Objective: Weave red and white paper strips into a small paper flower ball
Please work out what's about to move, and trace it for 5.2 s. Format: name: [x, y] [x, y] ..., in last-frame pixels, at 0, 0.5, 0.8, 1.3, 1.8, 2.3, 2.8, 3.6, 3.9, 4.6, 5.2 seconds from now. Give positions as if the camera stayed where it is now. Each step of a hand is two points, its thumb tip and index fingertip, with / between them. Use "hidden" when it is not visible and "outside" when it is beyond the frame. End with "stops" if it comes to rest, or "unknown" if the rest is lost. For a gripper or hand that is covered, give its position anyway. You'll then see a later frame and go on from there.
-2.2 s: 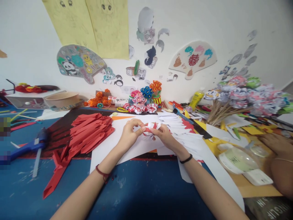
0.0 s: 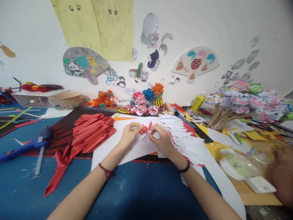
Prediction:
left hand: [145, 125]/[143, 129] [143, 125]/[141, 127] [142, 127]/[141, 129] [147, 132]/[149, 129] [148, 131]/[146, 131] [147, 130]/[145, 133] [147, 131]/[145, 133] [148, 131]/[147, 132] [147, 131]/[148, 130] [146, 132]/[148, 132] [147, 134]/[147, 134]
right hand: [150, 132]/[151, 135] [150, 132]/[149, 132] [149, 131]/[150, 127] [149, 132]/[150, 133] [149, 132]/[148, 129] [150, 131]/[149, 130] [151, 130]/[147, 128] [152, 130]/[149, 129] [152, 130]/[149, 129] [151, 131]/[147, 131] [151, 133]/[151, 136]

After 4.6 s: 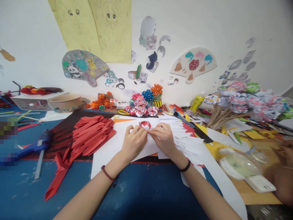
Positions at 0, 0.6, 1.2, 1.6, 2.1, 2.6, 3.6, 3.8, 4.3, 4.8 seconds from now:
red and white woven paper flower ball: [145, 126] [146, 128] [145, 129] [146, 130] [147, 131] [149, 133] [151, 134] [149, 134] [146, 133] [149, 134]
right hand: [151, 132]/[146, 132] [150, 134]/[150, 138] [149, 134]/[150, 137] [152, 135]/[152, 140] [152, 135]/[152, 140] [152, 135]/[151, 140] [155, 132]/[153, 136] [153, 130]/[153, 134] [148, 131]/[149, 134] [151, 131]/[153, 134]

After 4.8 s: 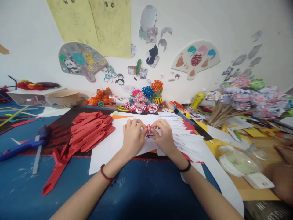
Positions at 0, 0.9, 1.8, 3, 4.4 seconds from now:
red and white woven paper flower ball: [148, 130] [147, 129] [148, 128] [153, 123] [151, 127]
right hand: [151, 127]/[152, 131] [149, 128]/[150, 130] [150, 126]/[152, 124] [151, 129]/[151, 117] [151, 128]/[149, 131]

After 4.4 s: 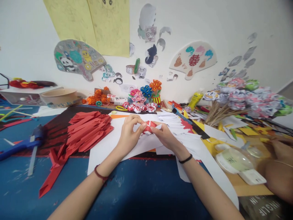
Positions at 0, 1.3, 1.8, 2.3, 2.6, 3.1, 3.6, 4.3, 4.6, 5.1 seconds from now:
red and white woven paper flower ball: [150, 127] [149, 143] [150, 138] [142, 125] [144, 125] [144, 126] [144, 125] [144, 126] [145, 125] [148, 127]
left hand: [146, 124]/[145, 127] [151, 135]/[148, 139] [147, 129]/[147, 132] [138, 121]/[138, 124] [144, 124]/[143, 126] [141, 125]/[141, 125] [142, 124]/[141, 125] [143, 127]/[143, 128] [143, 127]/[144, 127] [146, 131]/[148, 131]
right hand: [150, 127]/[148, 130] [151, 146]/[148, 148] [153, 134]/[142, 134] [146, 130]/[151, 127] [146, 131]/[146, 132] [147, 131]/[147, 136] [148, 130]/[148, 134] [146, 130]/[147, 132] [147, 128]/[151, 131] [144, 133]/[147, 121]

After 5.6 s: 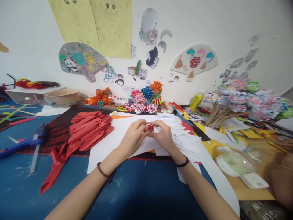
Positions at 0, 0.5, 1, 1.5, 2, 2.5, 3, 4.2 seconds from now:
left hand: [147, 131]/[149, 130] [144, 131]/[145, 122] [142, 132]/[143, 125] [141, 131]/[142, 126] [141, 131]/[141, 133] [140, 130]/[140, 131] [138, 129]/[141, 128] [142, 131]/[139, 131]

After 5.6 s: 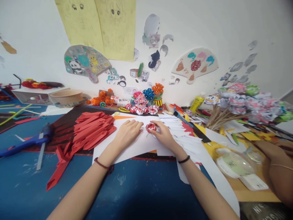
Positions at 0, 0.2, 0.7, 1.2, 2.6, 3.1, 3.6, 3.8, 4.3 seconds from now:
red and white woven paper flower ball: [152, 128] [151, 129] [151, 129] [151, 130] [151, 130] [152, 129] [152, 128] [148, 122] [146, 121]
left hand: [143, 131]/[142, 127] [144, 135]/[142, 133] [146, 134]/[142, 134] [147, 135]/[144, 138] [149, 138]/[146, 138] [147, 137]/[147, 133] [146, 136]/[150, 135] [146, 128]/[149, 127] [145, 127]/[149, 126]
right hand: [151, 129]/[150, 122] [152, 130]/[150, 122] [147, 134]/[149, 122] [149, 134]/[147, 124] [176, 144]/[164, 141] unknown

